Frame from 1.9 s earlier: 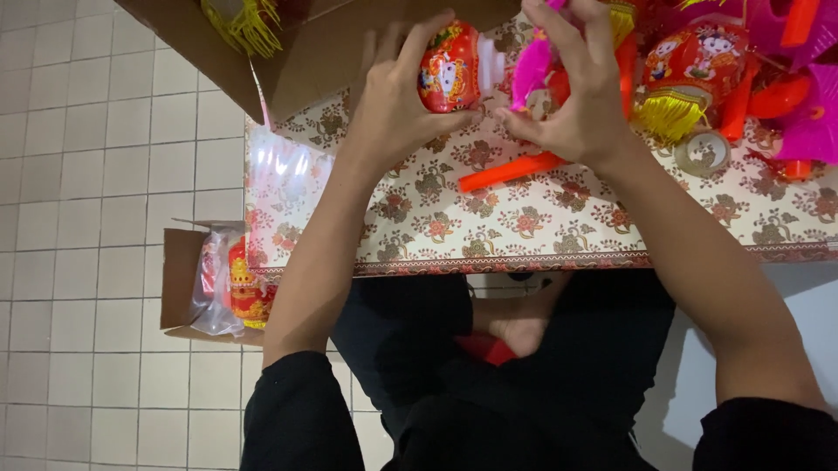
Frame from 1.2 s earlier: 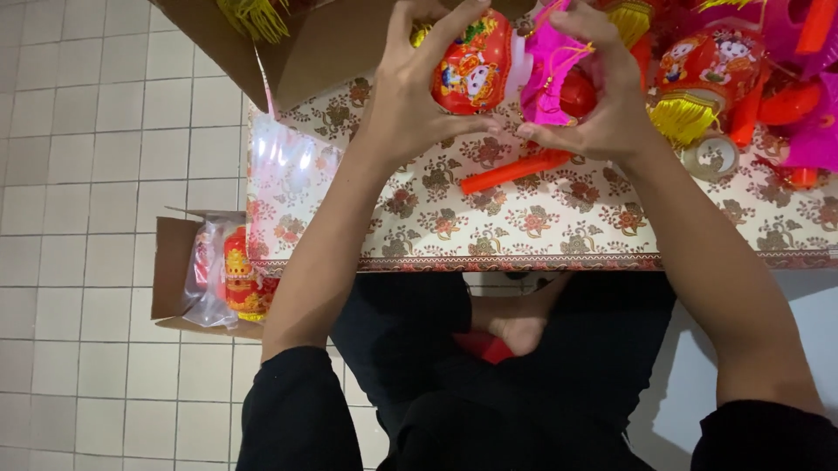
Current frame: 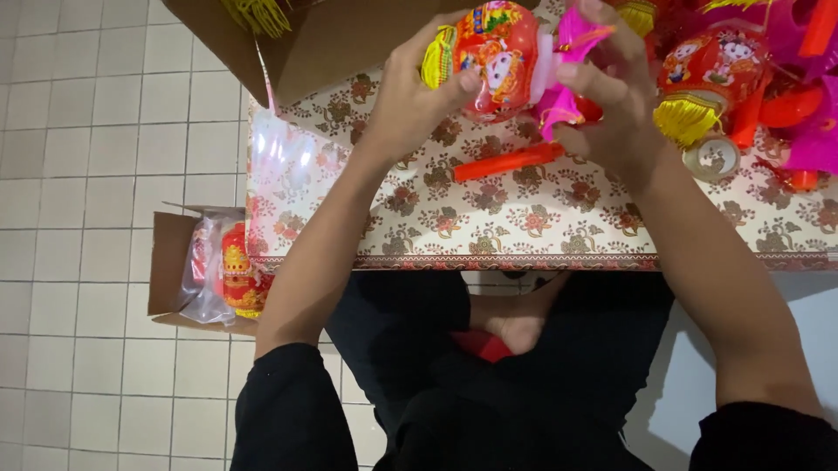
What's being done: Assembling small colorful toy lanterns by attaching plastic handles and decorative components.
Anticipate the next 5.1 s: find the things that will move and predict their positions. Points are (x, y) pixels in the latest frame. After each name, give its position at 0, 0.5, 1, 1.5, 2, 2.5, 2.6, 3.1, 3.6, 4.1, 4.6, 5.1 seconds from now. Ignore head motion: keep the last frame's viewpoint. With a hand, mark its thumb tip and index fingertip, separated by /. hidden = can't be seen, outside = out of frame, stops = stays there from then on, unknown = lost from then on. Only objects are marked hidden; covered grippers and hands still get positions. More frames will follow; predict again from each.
red lantern body with yellow tassels: (496, 60) (498, 68) (491, 69) (508, 56) (511, 48) (495, 52) (499, 58) (500, 63) (481, 69) (507, 69) (494, 72) (499, 65)
pink plastic lantern roof: (568, 72) (572, 80) (562, 80) (571, 75) (573, 70) (560, 74) (564, 75) (568, 68) (551, 79) (577, 79) (559, 76) (561, 79)
orange-red plastic handle stick: (509, 161) (502, 160) (501, 157) (503, 145) (507, 141) (514, 138) (518, 141) (524, 146) (524, 140) (526, 143) (546, 148) (538, 157)
left hand: (481, 83)/(475, 23) (484, 96)/(476, 21) (473, 68)/(472, 40) (492, 97)/(446, 7) (476, 89)/(464, 1) (477, 81)/(464, 0) (477, 101)/(477, 17) (478, 99)/(480, 19) (457, 36)/(459, 44) (481, 112)/(481, 30) (469, 125)/(484, 45) (486, 101)/(470, 30)
right hand: (533, 92)/(560, 66) (525, 120)/(592, 34) (535, 99)/(566, 54) (506, 129)/(588, 34) (569, 103)/(593, 24) (520, 130)/(563, 10) (534, 130)/(561, 15) (542, 119)/(544, 18) (525, 94)/(536, 78) (537, 139)/(581, 18) (546, 108)/(533, 49) (519, 138)/(562, 18)

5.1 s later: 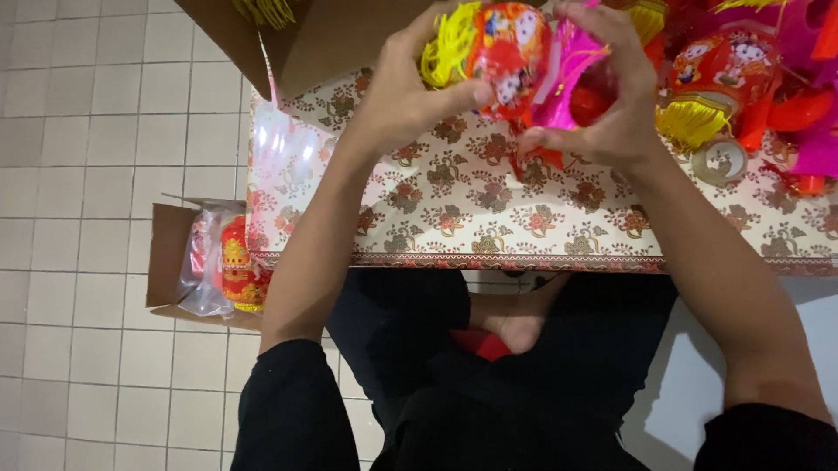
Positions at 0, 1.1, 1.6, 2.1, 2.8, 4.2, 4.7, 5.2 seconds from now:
red lantern body with yellow tassels: (508, 60) (506, 68) (507, 56) (511, 64) (509, 55) (503, 66) (502, 58) (475, 37)
pink plastic lantern roof: (571, 76) (574, 79) (570, 65) (575, 74) (577, 67) outside outside (474, 3)
orange-red plastic handle stick: (545, 154) hidden (562, 145) (566, 150) (553, 155) (586, 69) (578, 20) (546, 0)
left hand: (494, 96)/(479, 23) (484, 106)/(486, 14) (481, 119)/(479, 7) (493, 105)/(486, 12) (476, 83)/outside (513, 84)/(478, 34) (495, 64)/(470, 27) (466, 44)/(446, 18)
right hand: (526, 136)/(574, 12) (540, 127)/(573, 8) (544, 105)/(552, 13) (539, 129)/(571, 10) (523, 126)/(581, 16) (574, 76)/(604, 50) (521, 100)/(524, 115) (479, 152)/(489, 143)

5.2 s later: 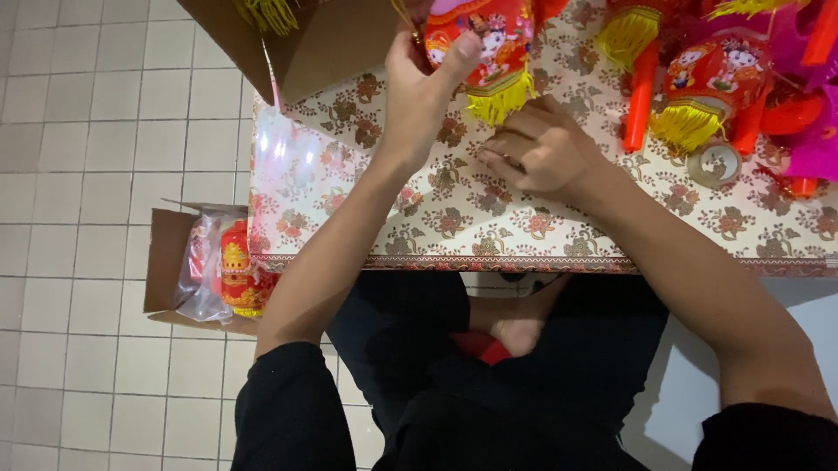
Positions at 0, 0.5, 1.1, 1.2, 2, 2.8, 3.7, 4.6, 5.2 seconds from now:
red lantern body with yellow tassels: (481, 43) (517, 61) (502, 59) (498, 54) (490, 55) (522, 70) (502, 65) (515, 69) (510, 73)
pink plastic lantern roof: (479, 11) (483, 20) (471, 10) (464, 7) outside (493, 26) (483, 13) (473, 7) (486, 9)
orange-red plastic handle stick: (550, 8) (588, 21) (579, 28) (580, 52) (559, 52) (583, 14) (565, 11) (423, 9) (516, 35)
left hand: (473, 49)/(451, 25) (516, 95)/(461, 25) (494, 76)/(458, 2) (489, 72)/(462, 9) (453, 58)/(465, 19) (519, 110)/(473, 27) (506, 101)/(475, 26) (489, 94)/(463, 30) (485, 94)/(472, 30)
right hand: (483, 156)/(492, 147) (517, 112)/(509, 141) (530, 115)/(513, 126) (521, 123)/(510, 140) (522, 119)/(529, 132) (495, 146)/(505, 153) (481, 153)/(478, 147) (493, 157)/(494, 151) (495, 156)/(488, 147)

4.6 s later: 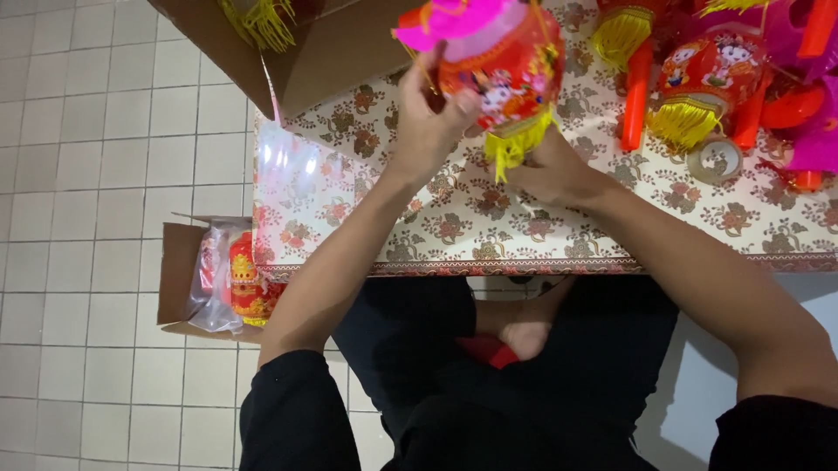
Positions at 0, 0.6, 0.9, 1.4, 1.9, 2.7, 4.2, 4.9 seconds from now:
red lantern body with yellow tassels: (503, 76) (498, 80) (466, 60) (467, 87) (479, 104) (443, 46) (777, 71) outside
pink plastic lantern roof: (458, 18) (471, 19) (404, 8) (429, 14) (478, 26) (477, 8) outside outside
orange-red plastic handle stick: (410, 22) (505, 43) (547, 52) (556, 28) (569, 77) (635, 42) outside outside
left hand: (476, 102)/(452, 40) (472, 103)/(460, 39) (430, 70)/(407, 19) (428, 90)/(441, 35) (437, 112)/(464, 53) (498, 72)/outside (736, 96)/outside (825, 80)/outside
right hand: (488, 162)/(488, 156) (489, 161)/(482, 153) (481, 171)/(467, 172) (536, 115)/(544, 113) (540, 105)/(536, 82) (639, 28)/(618, 21) (800, 96)/outside outside

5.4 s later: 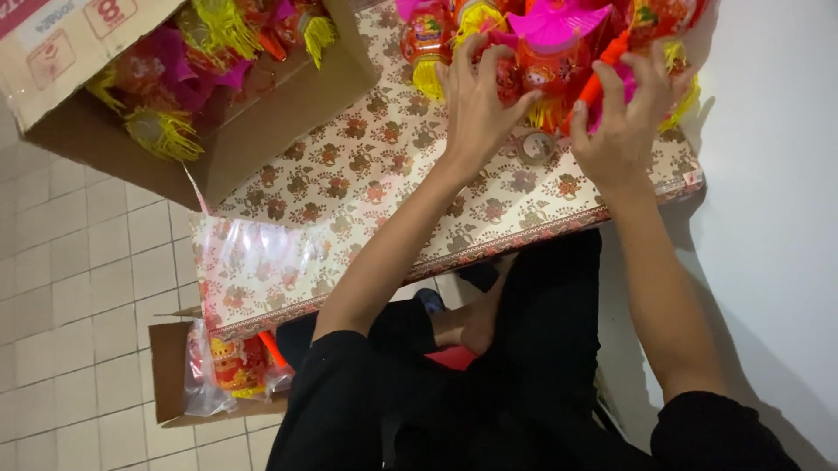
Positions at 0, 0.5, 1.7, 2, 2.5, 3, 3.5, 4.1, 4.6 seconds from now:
orange-red plastic handle stick: (597, 81) (610, 96) stops
red lantern with pink roof and yellow tassels: hidden hidden (275, 56) (277, 71) (351, 53) (370, 24) (359, 94) (365, 110) (316, 97)
red lantern with pink roof and yellow tassels: (147, 89) (147, 89) (190, 77) (177, 100) (187, 151) stops
orange-red plastic handle stick: hidden hidden hidden hidden hidden (297, 125) (355, 163) (381, 159) (346, 132)
left hand: (541, 93)/(511, 52) (335, 117)/(331, 114) (232, 128)/(154, 73) (223, 133)/(147, 97) (317, 110)/(219, 90) (313, 124)/(302, 107) (343, 145)/(364, 143) (355, 150)/(355, 138) (336, 137)/(332, 117)
right hand: (584, 92)/(596, 67) (500, 142)/(499, 127) (297, 114)/(269, 62) (299, 119)/(278, 69) (390, 86)/(360, 35) (401, 3)/outside (378, 66)/(369, 87) (384, 82)/(386, 104) (349, 127)/(354, 117)

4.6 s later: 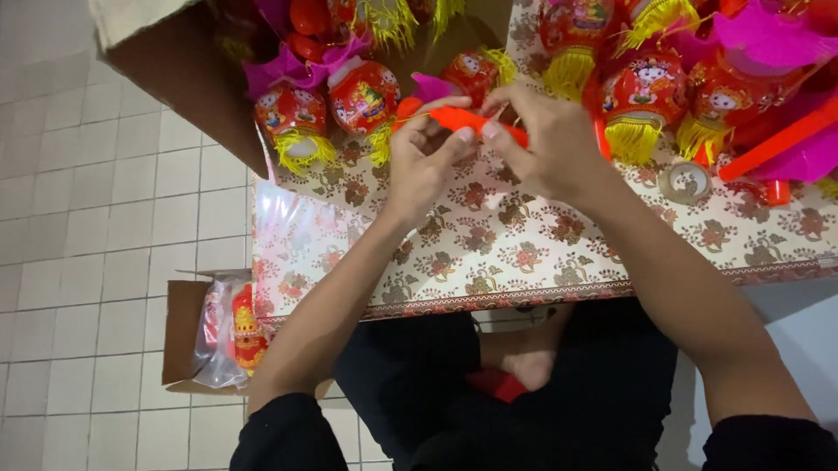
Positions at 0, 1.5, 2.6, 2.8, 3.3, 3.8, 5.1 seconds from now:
orange-red plastic handle stick: (482, 126) (474, 120) (467, 118) (469, 119) (467, 116) (509, 127) (432, 142)
left hand: (471, 131)/(472, 105) (438, 114)/(453, 89) (435, 114)/(448, 86) (431, 111)/(443, 83) (433, 112)/(443, 84) (466, 130)/(474, 142) (443, 146)/(444, 129)
right hand: (488, 121)/(490, 110) (482, 120)/(482, 110) (487, 119)/(480, 119) (471, 131)/(485, 112) (473, 128)/(475, 108) (495, 133)/(504, 109) (492, 132)/(481, 124)

